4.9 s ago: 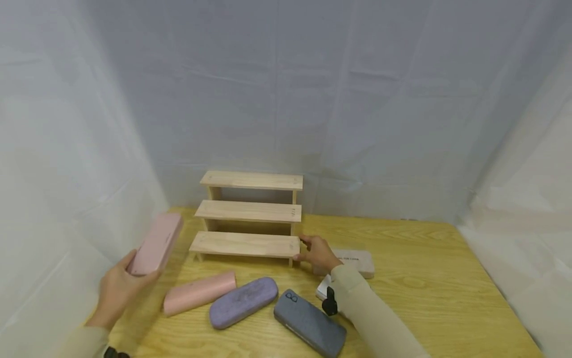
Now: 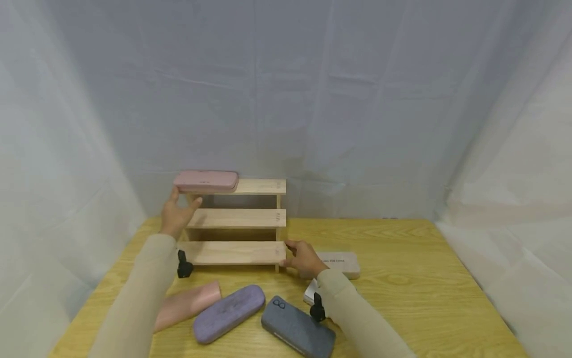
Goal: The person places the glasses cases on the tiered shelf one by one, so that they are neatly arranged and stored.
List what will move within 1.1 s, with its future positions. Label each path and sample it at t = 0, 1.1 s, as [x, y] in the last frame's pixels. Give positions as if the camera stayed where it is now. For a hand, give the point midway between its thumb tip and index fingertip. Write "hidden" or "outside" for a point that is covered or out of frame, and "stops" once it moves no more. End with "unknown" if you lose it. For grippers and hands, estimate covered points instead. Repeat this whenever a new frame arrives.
left hand: [183, 190] [195, 186]

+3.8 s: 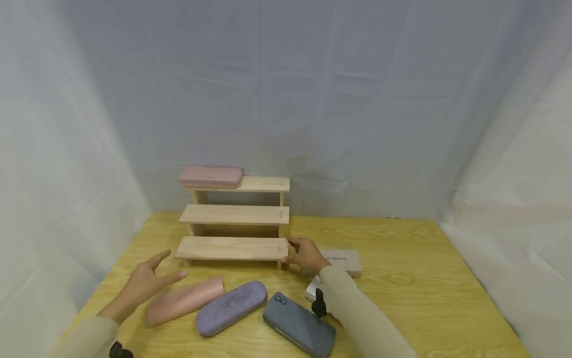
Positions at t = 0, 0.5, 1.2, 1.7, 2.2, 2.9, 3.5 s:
pink cylindrical glasses case: [185, 301] [185, 301] [185, 300] [185, 300] [183, 300] [176, 287] [183, 255]
left hand: [174, 258] [168, 284] [164, 297] [164, 300] [162, 299] [152, 284] [158, 255]

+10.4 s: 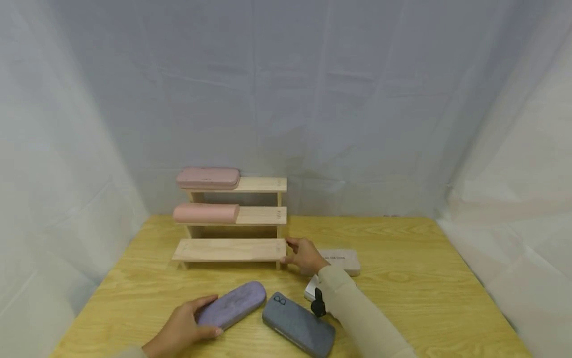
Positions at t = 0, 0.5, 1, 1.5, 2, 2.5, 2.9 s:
purple oval glasses case: [231, 308] [231, 308] [230, 308] [216, 292] [204, 259] [204, 245] [205, 245]
left hand: [216, 308] [215, 311] [212, 309] [198, 292] [187, 256] [187, 241] [189, 242]

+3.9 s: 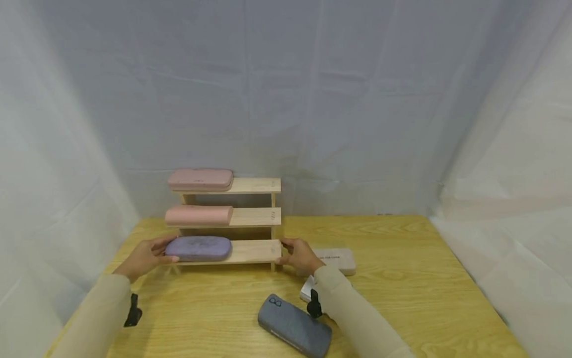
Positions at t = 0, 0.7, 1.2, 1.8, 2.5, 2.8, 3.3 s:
left hand: [176, 242] [170, 242] [167, 253] [170, 255] stops

